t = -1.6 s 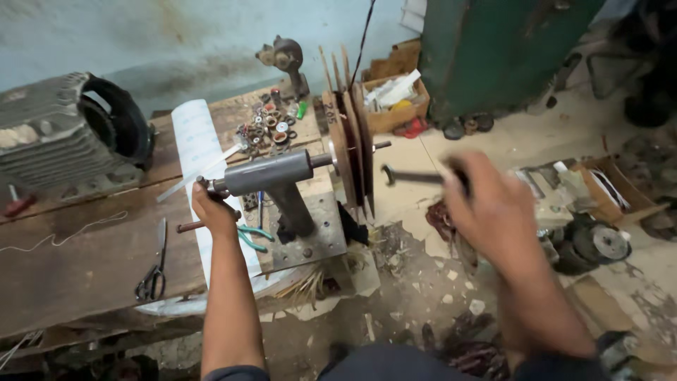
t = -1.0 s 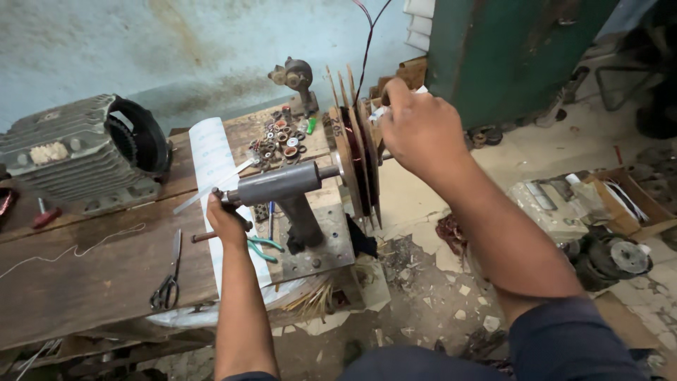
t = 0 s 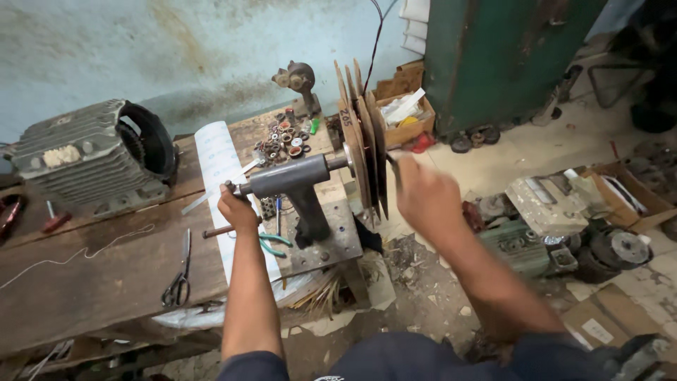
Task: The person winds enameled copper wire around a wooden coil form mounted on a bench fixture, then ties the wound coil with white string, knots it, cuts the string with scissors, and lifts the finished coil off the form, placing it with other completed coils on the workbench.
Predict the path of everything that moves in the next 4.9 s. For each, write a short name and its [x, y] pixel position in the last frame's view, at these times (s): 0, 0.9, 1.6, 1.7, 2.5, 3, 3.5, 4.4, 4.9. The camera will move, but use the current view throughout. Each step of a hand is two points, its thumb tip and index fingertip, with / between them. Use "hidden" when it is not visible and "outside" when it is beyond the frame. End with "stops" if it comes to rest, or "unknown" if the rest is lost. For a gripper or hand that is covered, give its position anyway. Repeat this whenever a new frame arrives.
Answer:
steel wrench: [394, 167] [393, 192] [381, 79] [383, 102] [390, 123] [393, 135] hidden hidden hidden
left hand: [213, 176]/[237, 181] [213, 192]/[228, 194] [214, 187]/[231, 190] [213, 187]/[230, 189] [210, 188]/[227, 189] [213, 191]/[230, 193] [214, 195]/[230, 196] [223, 186]/[240, 186] [234, 193]/[248, 195]
right hand: [405, 177]/[406, 167] [399, 216]/[401, 200] [390, 67]/[385, 55] [406, 117]/[400, 108] [360, 101]/[363, 87] [421, 176]/[419, 167] [388, 213]/[391, 185] [406, 206]/[413, 192] [333, 200]/[334, 189]

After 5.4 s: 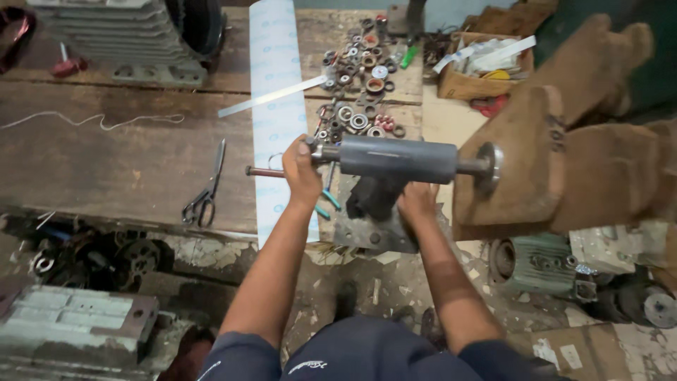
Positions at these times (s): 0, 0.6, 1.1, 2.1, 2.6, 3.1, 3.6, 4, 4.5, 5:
small metal nut: hidden hidden [524, 179] [541, 171] [519, 158] [518, 158] hidden hidden hidden hidden
wooden coil form: [587, 153] [587, 153] [537, 135] [532, 138] [533, 139] [524, 133] [524, 131] [525, 130] [525, 139] [545, 159]
form end plate with red-striped block: [647, 159] [647, 159] [566, 155] [562, 152] [563, 149] [556, 139] [554, 139] [554, 139] [553, 149] [574, 165]
copper wire coil: hidden [554, 138] hidden hidden hidden hidden hidden hidden hidden [549, 160]
left hand: [301, 145]/[313, 153] [569, 284]/[595, 237] [503, 217]/[521, 175] [502, 220]/[517, 175] [498, 214]/[517, 172] [496, 214]/[511, 171] [496, 213]/[510, 168] [497, 211]/[511, 168] [491, 198]/[510, 164] [489, 208]/[505, 178]
right hand: [392, 181]/[399, 168] [537, 185]/[535, 168] [530, 185]/[532, 160] [550, 199]/[550, 176] [535, 167]/[517, 159] [523, 153]/[510, 150] [501, 157]/[495, 145] [502, 153]/[493, 143] [480, 242]/[480, 234] [389, 226]/[397, 195]

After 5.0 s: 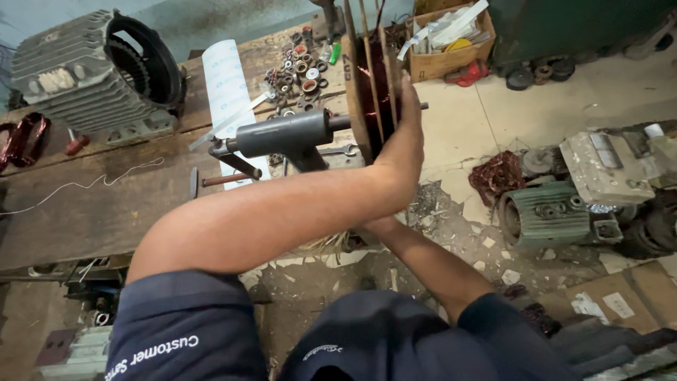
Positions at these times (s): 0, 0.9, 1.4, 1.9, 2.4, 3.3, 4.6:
wooden coil form: [372, 90] [370, 80] [373, 82] [378, 100] [375, 96] [446, 83] [58, 310]
form end plate with red-striped block: [394, 87] [385, 80] [390, 79] [387, 100] [383, 94] [452, 86] [197, 237]
copper wire coil: [379, 90] [374, 88] [377, 88] [372, 104] [369, 103] [433, 94] hidden
left hand: [376, 151]/[385, 121] [387, 155]/[397, 123] [401, 156]/[409, 117] [399, 186]/[364, 161] [400, 171]/[357, 151] [453, 164]/[418, 144] [180, 300]/[150, 283]
right hand: [330, 199]/[329, 170] [390, 93]/[380, 63] [388, 81]/[357, 75] [390, 94]/[359, 63] [392, 93]/[356, 64] [462, 81]/[428, 45] [217, 218]/[218, 184]

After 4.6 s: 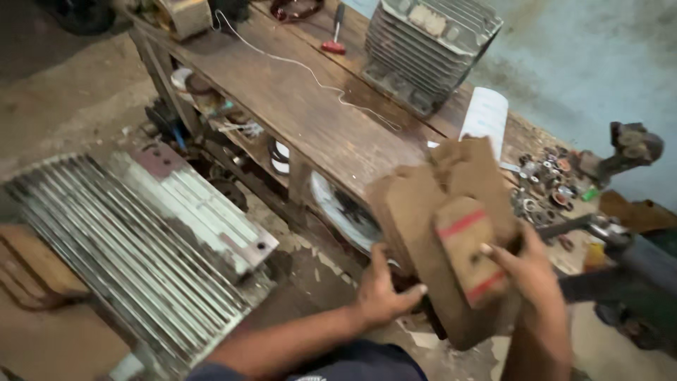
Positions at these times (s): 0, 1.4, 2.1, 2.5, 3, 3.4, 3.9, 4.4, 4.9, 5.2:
wooden coil form: [428, 238] [323, 131] [324, 108] [323, 123] stops
form end plate with red-striped block: [469, 252] [325, 126] [328, 116] [327, 133] [324, 139] [322, 125] [321, 133] [387, 157] [457, 214] [456, 204]
left hand: [422, 289]/[391, 242] [278, 144]/[275, 158] [311, 98]/[312, 95] [324, 107]/[322, 101] [318, 112]/[312, 108] [304, 106]/[305, 94] [260, 124]/[250, 123] [347, 119]/[350, 113] [455, 184]/[466, 172] [357, 136]/[370, 126]
right hand: [486, 250]/[500, 223] [326, 126]/[344, 117] [331, 135]/[356, 121] [379, 148]/[401, 155] [382, 159]/[397, 174] [377, 159]/[397, 165] [375, 180]/[388, 177] [411, 234]/[426, 241] [441, 269]/[453, 284] [407, 238]/[416, 240]

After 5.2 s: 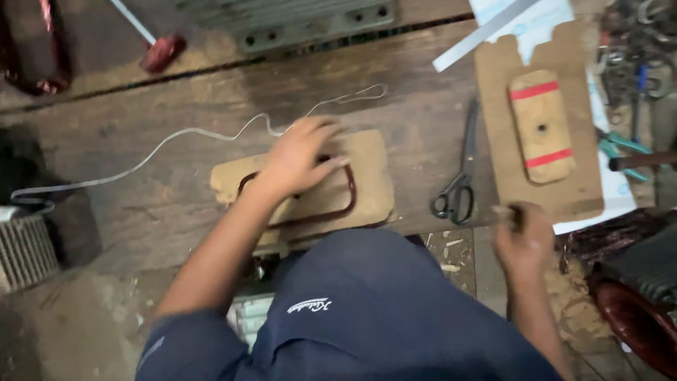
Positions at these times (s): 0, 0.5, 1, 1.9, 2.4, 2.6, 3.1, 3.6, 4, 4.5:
left hand: [342, 164]/[337, 126] [302, 229]/[279, 177] [311, 228]/[288, 159] [313, 229]/[289, 171] [311, 228]/[286, 169] [311, 231]/[284, 166] [275, 180]/[280, 166] [276, 175]/[276, 162] [275, 169]/[274, 158] [276, 167]/[274, 151]
right hand: [497, 205]/[511, 203] [324, 178]/[318, 146] [324, 183]/[331, 147] [323, 176]/[332, 158] [330, 166]/[327, 143] [334, 166]/[335, 150] [334, 167]/[332, 151] [333, 161]/[335, 145] [331, 154]/[332, 141] [313, 157]/[304, 134]

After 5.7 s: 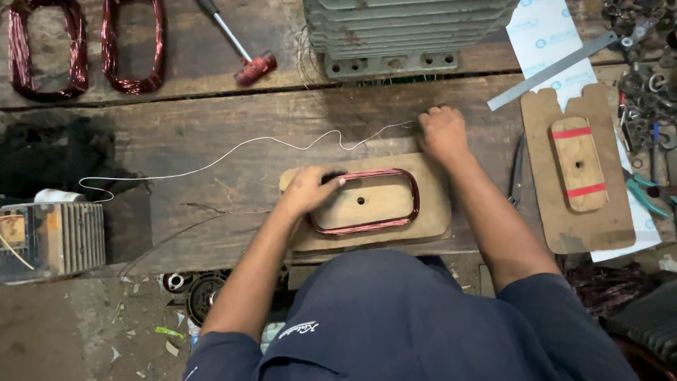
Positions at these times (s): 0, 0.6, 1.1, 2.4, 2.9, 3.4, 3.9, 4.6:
white string: [259, 138] [258, 141] [245, 143] [244, 143] [241, 143] [243, 143] [245, 143] [250, 142]
left hand: [344, 181]/[345, 171] [344, 180]/[345, 171] [345, 181]/[349, 170] [345, 180]/[346, 172] [343, 183]/[344, 173] [346, 175]/[347, 163] [339, 143]/[346, 143] [358, 143]/[365, 142]
right hand: [420, 132]/[424, 124] [507, 72]/[505, 70] [365, 159]/[358, 156] [366, 186]/[360, 187] [364, 166]/[355, 163] [359, 170]/[350, 163] [371, 173]/[365, 170] [378, 166]/[376, 160]

